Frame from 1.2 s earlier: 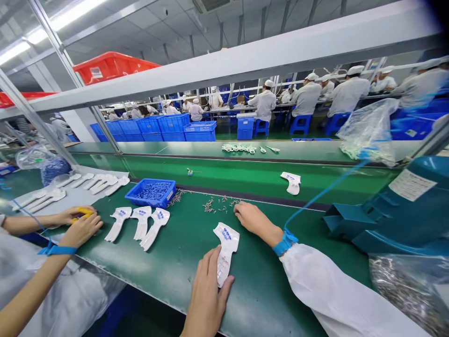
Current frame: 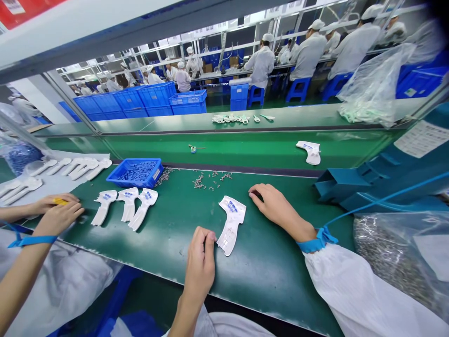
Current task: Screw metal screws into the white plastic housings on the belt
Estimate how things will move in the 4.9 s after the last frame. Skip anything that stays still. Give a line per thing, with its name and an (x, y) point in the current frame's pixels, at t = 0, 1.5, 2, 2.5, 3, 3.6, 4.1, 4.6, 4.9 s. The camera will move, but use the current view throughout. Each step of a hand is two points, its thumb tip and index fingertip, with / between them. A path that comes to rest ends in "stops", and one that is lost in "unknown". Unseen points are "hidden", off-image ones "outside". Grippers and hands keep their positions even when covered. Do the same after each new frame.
white plastic housing: (231, 222) (231, 222) (231, 222) (230, 223) (220, 222) stops
left hand: (211, 233)/(216, 244) (231, 279)/(236, 268) (223, 272)/(214, 303) (221, 254)/(220, 236) (185, 229)/(204, 211) (172, 267)/(226, 244) (232, 285)/(236, 302) (240, 249)/(221, 217) (243, 252)/(224, 217)
right hand: (251, 194)/(250, 196) (263, 208)/(259, 206) (264, 207)/(259, 207) (255, 213)/(254, 217) (234, 228)/(233, 234) (233, 229)/(234, 236) (236, 225)/(237, 232) (235, 228)/(234, 236) (237, 230)/(236, 239)

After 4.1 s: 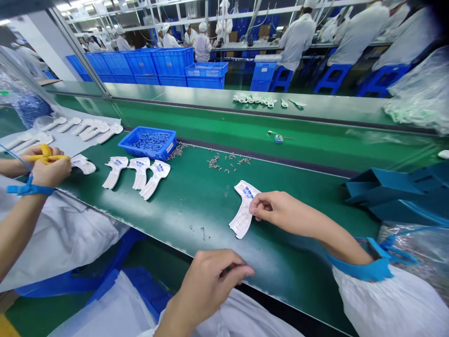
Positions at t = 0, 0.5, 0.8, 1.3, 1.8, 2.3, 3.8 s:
left hand: (248, 266)/(249, 282) (255, 233)/(240, 199) (257, 236)/(244, 200) (255, 236)/(245, 203) (251, 234)/(243, 203) (251, 233)/(241, 207) (251, 233)/(247, 206)
right hand: (254, 210)/(253, 216) (251, 212)/(249, 220) (253, 215)/(251, 223) (250, 212)/(251, 214) (234, 176)/(230, 173) (243, 189)/(237, 185) (250, 216)/(254, 224)

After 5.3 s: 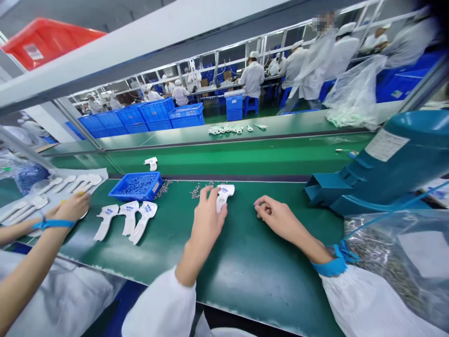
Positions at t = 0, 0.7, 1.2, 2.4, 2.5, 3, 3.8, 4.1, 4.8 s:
white plastic housing: (223, 196) (242, 169) (251, 155) stops
white plastic housing: (144, 220) (144, 220) (145, 216) (229, 233) (230, 234) (237, 239) stops
right hand: (258, 207)/(255, 209) (257, 207)/(252, 211) (223, 197)/(222, 181) (261, 199)/(258, 199) (263, 203)/(260, 200) (272, 203)/(270, 206) (243, 248)/(244, 255) (240, 243)/(242, 252) (244, 244)/(251, 254)

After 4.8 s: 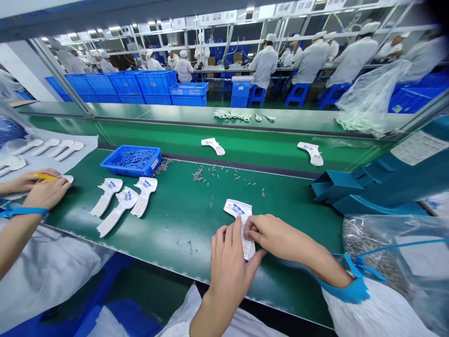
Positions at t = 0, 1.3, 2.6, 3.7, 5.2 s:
left hand: (260, 249)/(242, 218) (248, 249)/(241, 218) (260, 252)/(241, 219) (256, 250)/(240, 219) (255, 250)/(239, 218)
right hand: (247, 230)/(253, 240) (247, 238)/(247, 247) (247, 231)/(251, 240) (267, 199)/(262, 196) (247, 230)/(244, 227)

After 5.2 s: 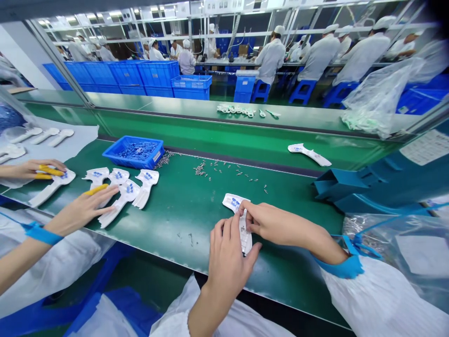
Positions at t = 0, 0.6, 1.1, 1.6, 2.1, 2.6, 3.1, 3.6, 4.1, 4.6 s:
white plastic housing: (241, 219) (240, 219) (250, 217) (278, 185) (277, 131) (322, 139) stops
white plastic housing: (122, 200) (122, 200) (122, 200) (122, 200) (122, 200) (122, 200) (166, 207) (184, 197) (197, 194) (194, 207)
white plastic housing: (145, 185) (145, 185) (145, 185) (145, 185) (145, 185) (145, 185) (145, 185) (145, 185) (145, 185) (175, 178)
left hand: (255, 244)/(241, 213) (251, 242)/(239, 214) (246, 237)/(241, 215) (252, 206)/(250, 188) (264, 147)/(259, 140) (201, 198)/(195, 186) (180, 219)/(180, 209) (213, 208)/(210, 196) (220, 198)/(213, 181) (168, 185)/(176, 173)
right hand: (249, 224)/(246, 222) (253, 219)/(251, 217) (240, 225)/(261, 240) (270, 183)/(271, 196) (266, 192)/(263, 186) (263, 191)/(256, 191) (262, 196)/(260, 197) (267, 197)/(262, 197) (269, 194)/(265, 192) (265, 199)/(260, 200)

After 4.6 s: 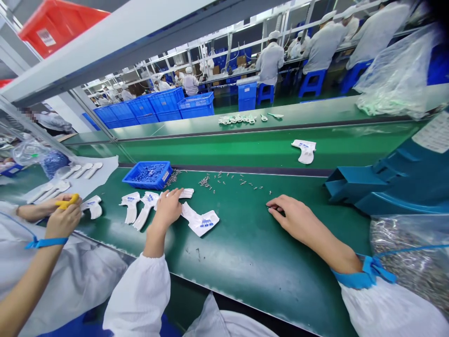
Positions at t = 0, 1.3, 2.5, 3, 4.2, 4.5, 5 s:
white plastic housing: (180, 195) (252, 254) (239, 248) (237, 244) stops
left hand: (176, 201)/(183, 189) (281, 294)/(260, 235) (285, 284)/(248, 226) (271, 268)/(246, 228) (279, 275)/(249, 228) stops
right hand: (271, 207)/(267, 208) (273, 249)/(270, 247) (265, 243)/(262, 239) (273, 195)/(272, 195) (264, 259)/(262, 270) (264, 258)/(265, 270) (265, 256)/(268, 264)

